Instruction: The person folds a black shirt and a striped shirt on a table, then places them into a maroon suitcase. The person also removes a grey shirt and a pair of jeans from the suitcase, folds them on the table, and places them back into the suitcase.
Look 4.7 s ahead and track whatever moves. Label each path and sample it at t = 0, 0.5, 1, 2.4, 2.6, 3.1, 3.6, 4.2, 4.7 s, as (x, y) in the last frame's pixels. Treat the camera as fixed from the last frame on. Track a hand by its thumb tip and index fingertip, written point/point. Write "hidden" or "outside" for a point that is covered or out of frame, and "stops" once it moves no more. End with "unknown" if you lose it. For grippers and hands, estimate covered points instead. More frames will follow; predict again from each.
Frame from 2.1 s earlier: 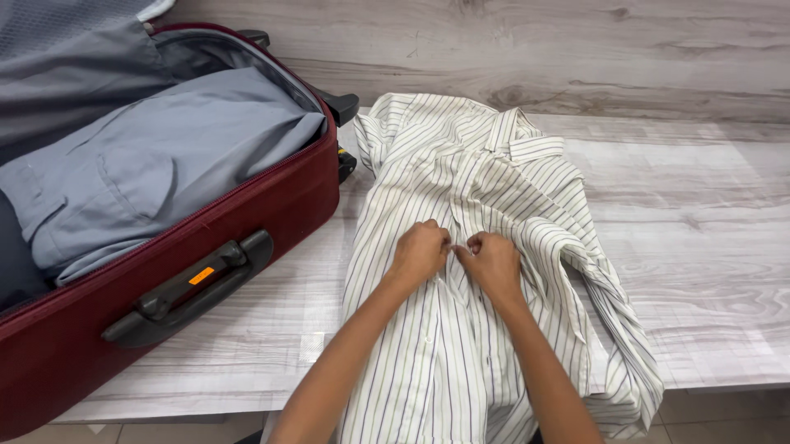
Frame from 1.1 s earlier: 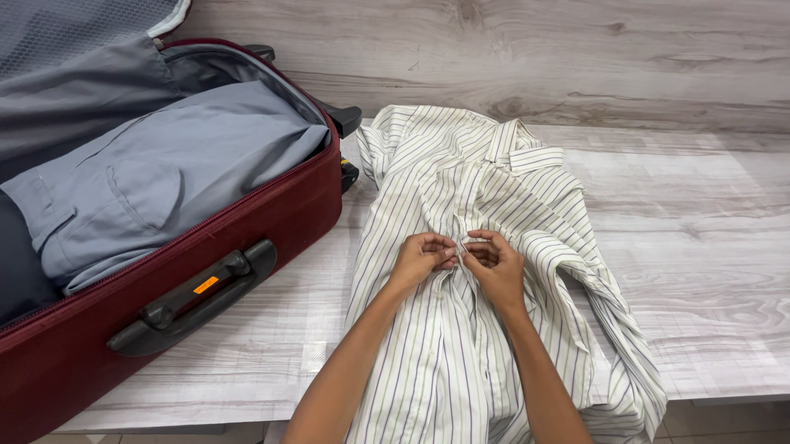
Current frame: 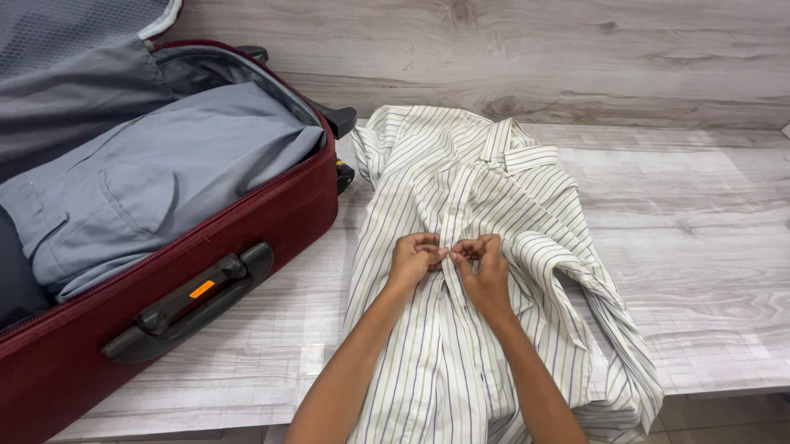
left hand: (444, 250)/(439, 241) (447, 252)/(443, 236) (440, 297)/(432, 287) (442, 309)/(443, 297) (441, 307)/(447, 296) (440, 306)/(447, 298) (441, 311)/(431, 290) (436, 310)/(427, 295) (433, 308)/(410, 306)
right hand: (455, 252)/(477, 247) (461, 251)/(480, 244) (459, 303)/(475, 292) (480, 310)/(478, 297) (464, 313)/(473, 290) (463, 313)/(475, 288) (446, 319)/(473, 294) (447, 320)/(478, 313) (452, 314)/(482, 302)

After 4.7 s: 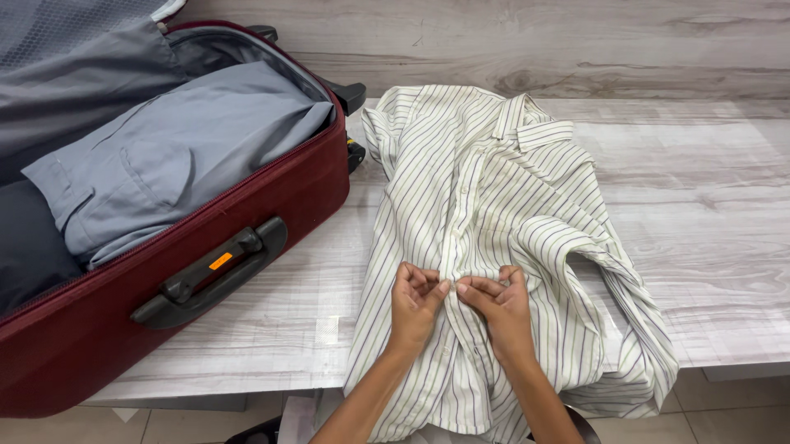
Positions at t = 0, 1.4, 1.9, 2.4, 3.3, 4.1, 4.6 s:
white striped shirt: (494, 255) (495, 209) (494, 223) stops
left hand: (447, 282)/(424, 280) (440, 247)/(437, 242) (455, 250)/(453, 249) (456, 259)/(457, 249) (451, 261)/(453, 245) (452, 254)/(448, 241) (456, 259)/(447, 237)
right hand: (466, 288)/(496, 276) (475, 250)/(490, 234) (471, 256)/(473, 244) (478, 259)/(475, 252) (469, 267)/(463, 259) (458, 270)/(459, 257) (471, 267)/(469, 261)

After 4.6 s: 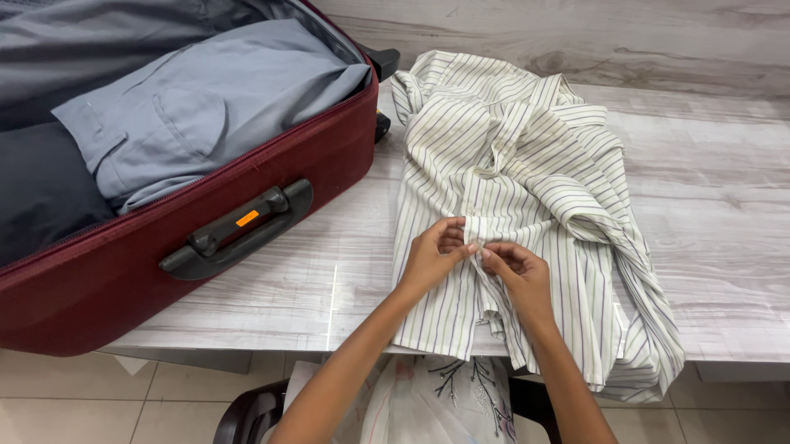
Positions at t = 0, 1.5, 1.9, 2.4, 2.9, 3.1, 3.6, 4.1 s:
white striped shirt: (521, 210) (500, 242) (500, 252) (538, 261) (557, 244) (531, 252) (495, 265) (514, 279)
left hand: (474, 247)/(465, 224) (365, 239)/(376, 241) (368, 160)/(403, 168) (354, 148)/(354, 150) (432, 127)/(398, 82) (524, 172)/(514, 96) (481, 253)/(506, 232) (430, 224)/(451, 160)
right hand: (488, 256)/(486, 250) (570, 295)/(583, 301) (672, 258)/(653, 238) unknown

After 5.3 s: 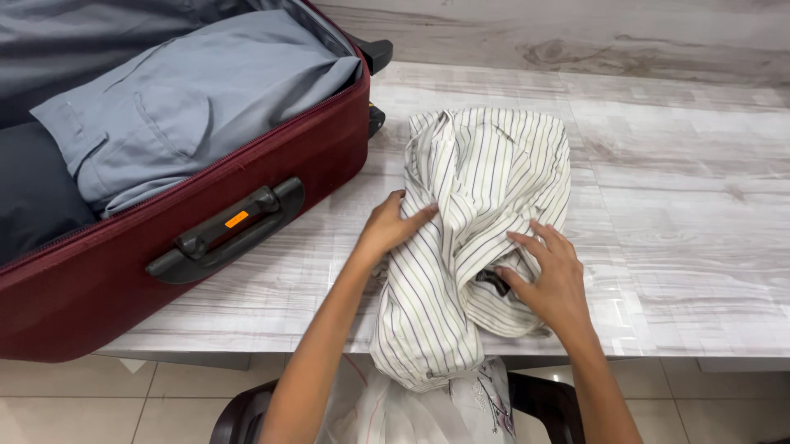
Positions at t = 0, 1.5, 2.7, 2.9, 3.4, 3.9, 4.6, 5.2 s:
white striped shirt: (475, 228) (498, 225) (490, 252) (501, 247) (489, 245) (488, 245) (492, 238) (451, 229)
left hand: (436, 209)/(404, 194) (400, 232)/(365, 177) (338, 197)/(348, 169) (369, 250)/(341, 188) (322, 207)/(329, 206) (288, 206)/(284, 181) (470, 384)/(482, 309) (420, 264)/(403, 203)
right hand: (491, 271)/(509, 227) (563, 294)/(550, 268) (494, 315)/(482, 300) (454, 343)/(474, 301) (430, 366)/(459, 294) (457, 334)/(467, 308) (521, 321)/(525, 298) (538, 217)/(538, 251)

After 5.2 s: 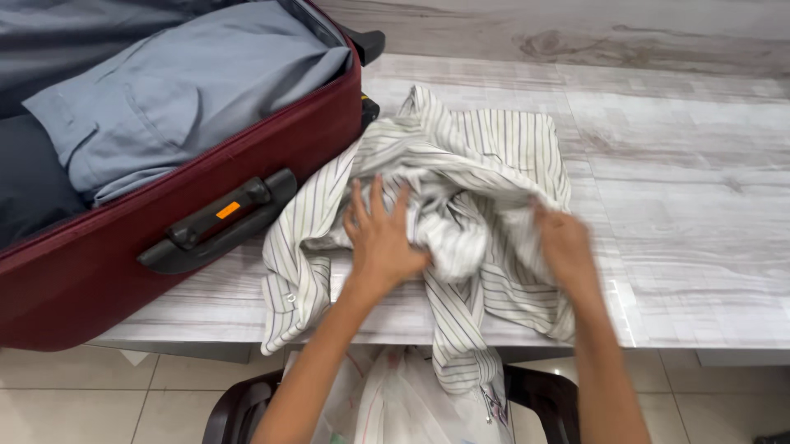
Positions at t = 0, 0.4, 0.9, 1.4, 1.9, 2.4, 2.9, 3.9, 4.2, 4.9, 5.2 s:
white striped shirt: (451, 216) (465, 209) (485, 209) (480, 215) (496, 205) (489, 200) (486, 210) (514, 204) (501, 211) (509, 214) (502, 217)
left hand: (420, 250)/(403, 190) (396, 225)/(409, 191) (412, 167)/(404, 128) (556, 289)/(563, 254) (547, 288)/(547, 248) (349, 249)/(315, 199) (352, 201)/(352, 213) (514, 133)/(530, 142) (459, 198)/(469, 169) (509, 163)/(513, 140) (527, 196)/(520, 145)
right hand: (538, 203)/(538, 238) (579, 192)/(614, 191) (619, 163)/(618, 167) (568, 276)/(563, 230) (486, 222)/(497, 175) (482, 213)/(501, 165) (473, 212)/(501, 179) (457, 213)/(483, 184) (452, 212)/(477, 180) (452, 224)/(475, 202) (482, 356)/(485, 273)

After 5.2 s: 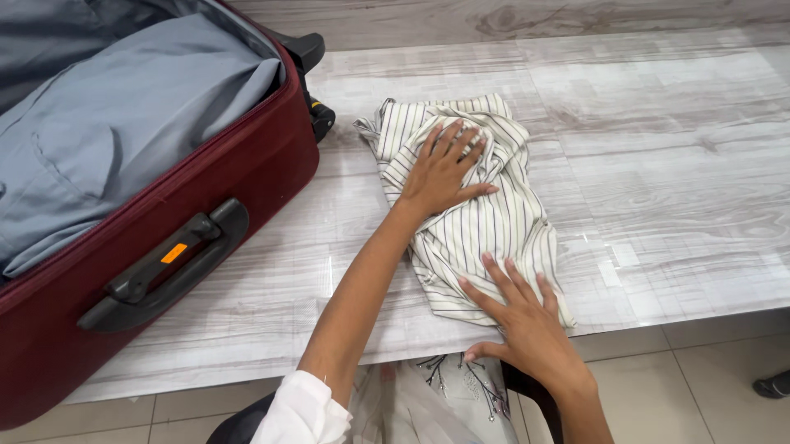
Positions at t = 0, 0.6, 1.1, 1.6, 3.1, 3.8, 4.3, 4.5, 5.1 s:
white striped shirt: (472, 216) (472, 228) (448, 206) (453, 208) outside outside outside outside outside
left hand: (495, 191)/(482, 139) (447, 177)/(466, 191) (442, 219)/(420, 178) (404, 161)/(396, 151) outside outside outside outside outside
right hand: (467, 362)/(460, 277) (515, 198)/(490, 177) (456, 159)/(456, 155) (463, 171)/(475, 150) outside outside outside outside outside

